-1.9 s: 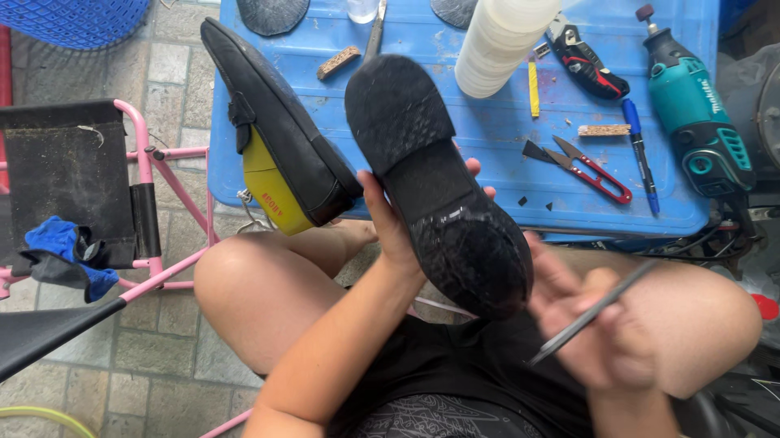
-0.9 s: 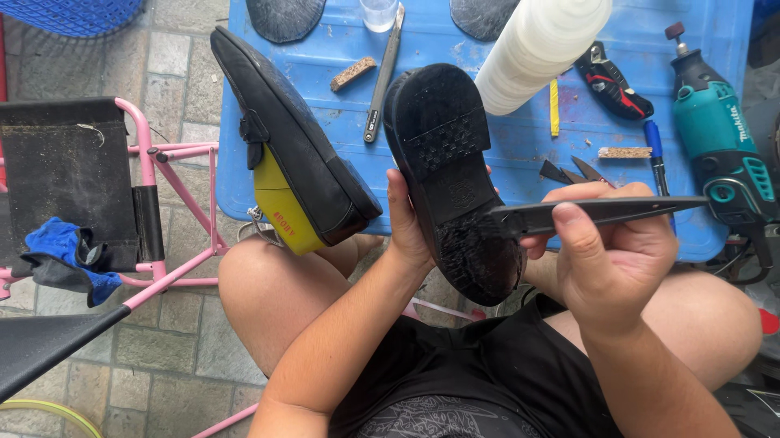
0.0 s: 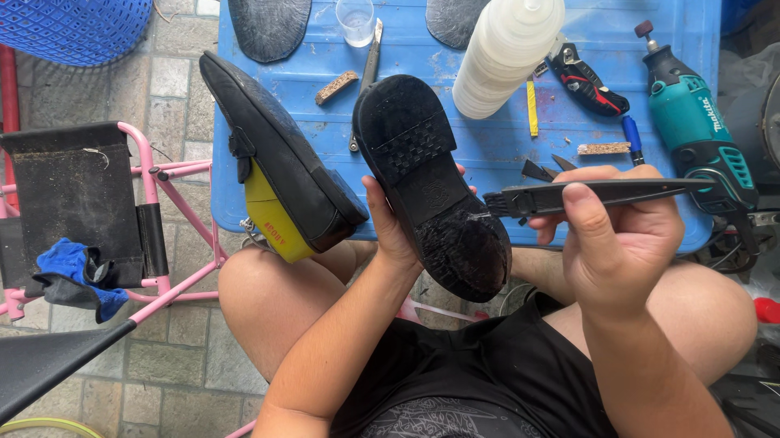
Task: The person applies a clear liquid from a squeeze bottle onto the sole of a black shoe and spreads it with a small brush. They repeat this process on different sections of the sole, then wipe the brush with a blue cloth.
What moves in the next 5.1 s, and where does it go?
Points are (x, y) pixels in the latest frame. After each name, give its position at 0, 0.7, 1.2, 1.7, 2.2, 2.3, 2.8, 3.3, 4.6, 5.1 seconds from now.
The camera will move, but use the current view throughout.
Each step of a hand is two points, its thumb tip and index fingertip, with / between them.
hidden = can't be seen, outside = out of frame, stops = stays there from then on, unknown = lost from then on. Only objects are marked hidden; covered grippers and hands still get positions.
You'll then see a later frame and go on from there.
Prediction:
black loafer shoe: (429, 189) (427, 188) (422, 189) (416, 191) (414, 190) (413, 188) (405, 185) (404, 184) (400, 167) (387, 162)
small black brush: (595, 193) (571, 195) (578, 188) (575, 170) (569, 199) (568, 190) (575, 208) (624, 213) (623, 260) (602, 285)
left hand: (356, 181)/(442, 153) (354, 181)/(440, 154) (346, 172)/(438, 155) (345, 168)/(437, 156) (342, 167)/(434, 153) (343, 166)/(432, 150) (334, 170)/(432, 150) (337, 172)/(428, 149) (339, 162)/(425, 141) (347, 150)/(412, 133)
right hand: (569, 193)/(581, 202) (547, 193)/(556, 203) (547, 200)/(568, 191) (542, 181)/(563, 170) (547, 200)/(571, 193) (548, 195)/(569, 189) (555, 208)/(578, 202) (593, 217)/(615, 218) (606, 254)/(614, 267) (600, 283)/(605, 302)

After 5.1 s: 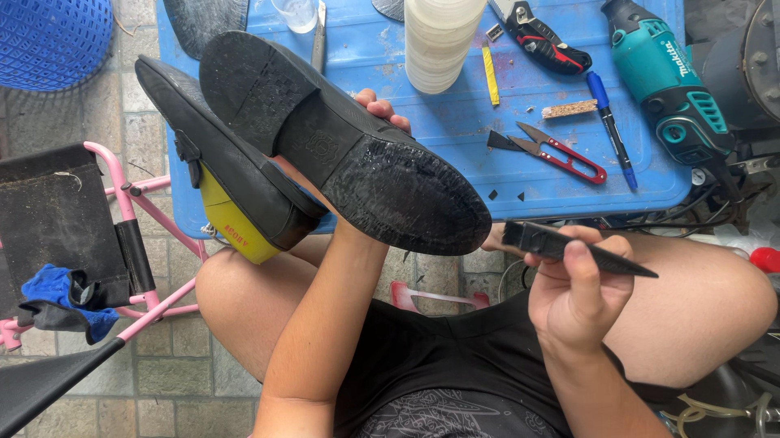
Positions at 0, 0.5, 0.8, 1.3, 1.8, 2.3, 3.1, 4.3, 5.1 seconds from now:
black loafer shoe: (339, 146) (337, 143) (339, 145) (345, 151) (349, 149) (355, 150) (360, 154) (351, 176) (379, 164)
small black brush: (575, 249) (591, 264) (508, 299) (514, 272) (498, 240) (514, 231) (582, 328) (602, 314) (652, 240)
left hand: (295, 139)/(362, 113) (264, 172)/(345, 114) (260, 179)/(338, 107) (265, 183)/(335, 109) (273, 182)/(348, 111) (281, 182)/(361, 120) (278, 162)/(373, 124) (318, 163)/(384, 137) (305, 168)/(385, 136)
right hand: (572, 247)/(579, 266) (560, 249)/(598, 254) (477, 275)/(514, 278) (481, 255)/(513, 250) (466, 229)/(504, 228) (465, 210)/(500, 209) (553, 311)/(605, 299) (565, 298)/(610, 279) (670, 260)/(661, 231)

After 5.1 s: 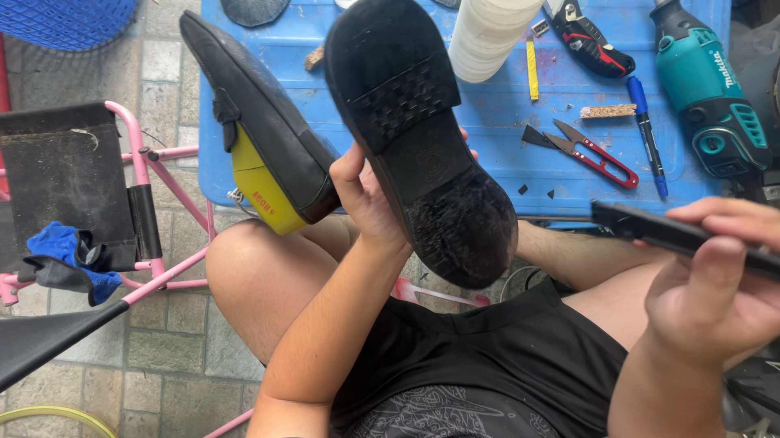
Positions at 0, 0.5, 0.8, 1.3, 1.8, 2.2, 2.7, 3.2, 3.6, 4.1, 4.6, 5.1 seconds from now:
black loafer shoe: (420, 144) (415, 131) (399, 98) (423, 111) (455, 103) (457, 104) (451, 101) (444, 100) (445, 107) (438, 104) (435, 105) (415, 110)
small black brush: (695, 241) (639, 172) (509, 119) (521, 120) (651, 155) (720, 154) (687, 159) (660, 162) (642, 164) (582, 183) (542, 195) (515, 131)
white squeeze bottle: (491, 32) (491, 32) (491, 32) (548, 4) (610, 62) (593, 70) (600, 152) (633, 178) (616, 82) (603, 146) (551, 93) (540, 17)
left hand: (346, 140)/(430, 116) (332, 116)/(418, 92) (327, 89)/(422, 82) (355, 102)/(449, 106) (389, 98)/(477, 96) (394, 101)/(481, 99) (386, 91)/(474, 92) (383, 92)/(467, 93) (382, 97)/(471, 100) (376, 94)/(460, 92) (371, 95)/(460, 93) (352, 95)/(443, 94)
right hand: (715, 260)/(702, 234) (657, 147)/(653, 133) (570, 17)/(469, 79) outside (701, 128)/(636, 73) (627, 130)/(638, 59) (638, 217)/(687, 120) (679, 223)/(675, 150) (662, 125)/(645, 117) (669, 189)/(626, 123) (645, 65)/(568, 76) (575, 18)/(485, 47)

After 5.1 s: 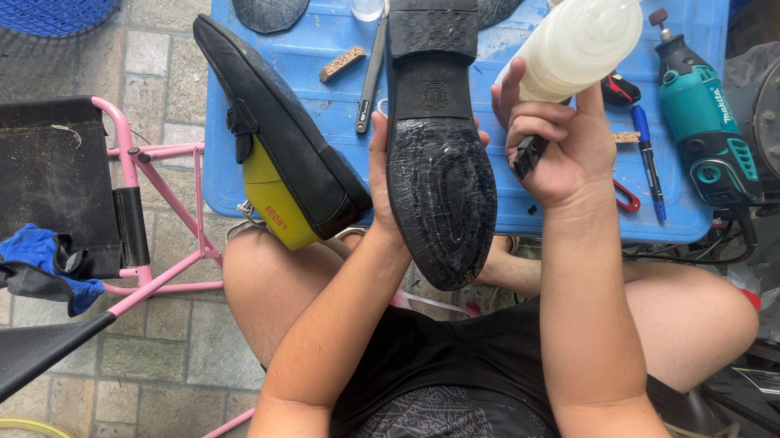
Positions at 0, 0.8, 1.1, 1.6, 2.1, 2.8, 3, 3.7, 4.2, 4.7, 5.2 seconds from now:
black loafer shoe: (436, 131) (429, 137) (445, 141) (456, 136) stops
small black brush: (529, 155) (537, 125) (619, 183) (548, 228) (583, 205) (599, 221) (581, 264) (576, 261) (601, 213) (590, 191) (623, 219)
white squeeze bottle: (570, 51) (539, 46) stops
left hand: (372, 113)/(466, 117) (366, 122)/(460, 126) (385, 122)/(470, 136) (392, 118)/(477, 124) stops
right hand: (593, 50)/(505, 72) (584, 41)/(498, 73) (686, 108)/(643, 121) (514, 225)/(534, 193) (544, 208)/(549, 174) (564, 231)/(572, 202) (549, 270)/(547, 242) (550, 261)/(549, 239) (570, 215)/(572, 183) (554, 203)/(558, 176) (628, 213)/(632, 194)

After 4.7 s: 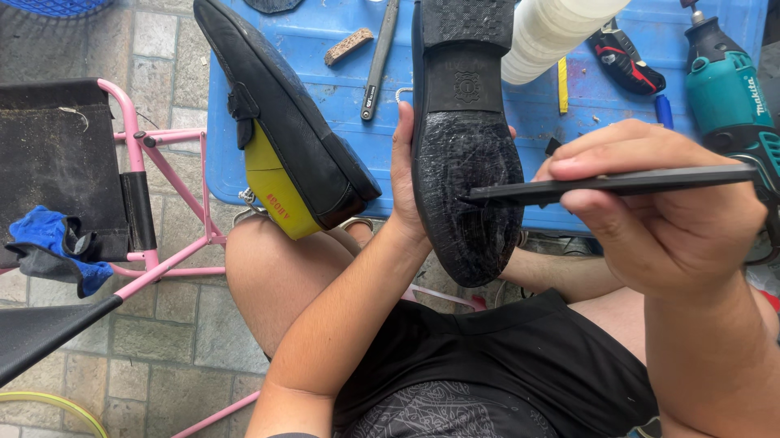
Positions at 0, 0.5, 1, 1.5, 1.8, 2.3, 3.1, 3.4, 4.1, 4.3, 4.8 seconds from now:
black loafer shoe: (466, 127) (465, 126) (466, 127) (468, 129) (477, 126) (470, 112) (440, 105) (432, 103) (413, 97) (410, 95) (403, 89)
small black brush: (607, 185) (642, 216) (634, 154) (634, 111) (582, 212) (613, 247) (683, 269) (607, 302) (591, 317) (606, 274) (627, 324)
left hand: (400, 102)/(490, 117) (402, 105)/(492, 112) (402, 104)/(493, 113) (403, 106)/(493, 115) (413, 113)/(500, 126) (436, 131)/(478, 107) (386, 129)/(451, 106) (382, 128)/(454, 96) (363, 130)/(432, 99) (360, 129)/(431, 97) (349, 121)/(426, 90)
right hand: (567, 198)/(573, 169) (648, 210)/(653, 190) (582, 179)/(591, 140) (592, 125)/(597, 100) (552, 192)/(577, 166) (599, 227)/(637, 209) (669, 279)/(692, 249) (596, 301)/(626, 277) (579, 311)/(610, 284) (592, 271)/(624, 256) (631, 334)/(659, 312)

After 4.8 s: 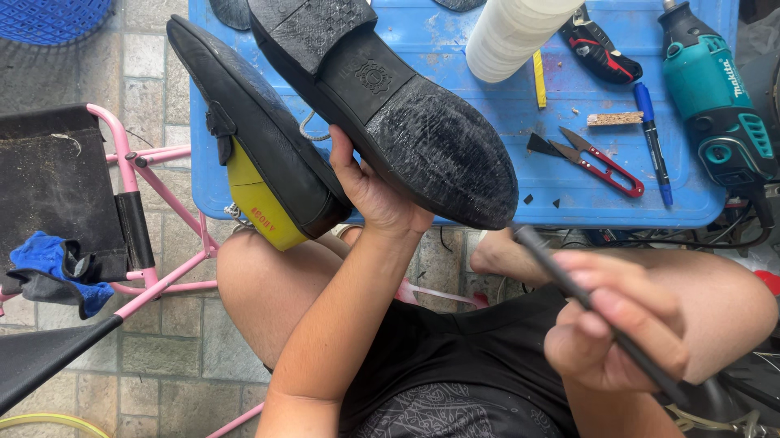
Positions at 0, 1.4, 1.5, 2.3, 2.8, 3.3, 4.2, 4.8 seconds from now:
black loafer shoe: (378, 95) (402, 115) (406, 117) (419, 107) (418, 103) (415, 93) (395, 88) (391, 86)
small black brush: (602, 316) (597, 247) (561, 264) (565, 196) (630, 182) (566, 258) (567, 267) (587, 260)
left hand: (327, 130)/(401, 95) (349, 144)/(422, 101) (353, 144)/(425, 104) (383, 139)/(410, 94) (391, 131)/(387, 86) (380, 131)/(401, 92) (353, 128)/(403, 97) (343, 125)/(399, 97)
right hand: (606, 326)/(633, 302) (571, 242)/(605, 228) (552, 243)/(581, 227) (546, 195)/(574, 183) (604, 181)/(626, 163) (548, 253)/(573, 236) (549, 259)/(571, 245) (583, 273)/(602, 251)

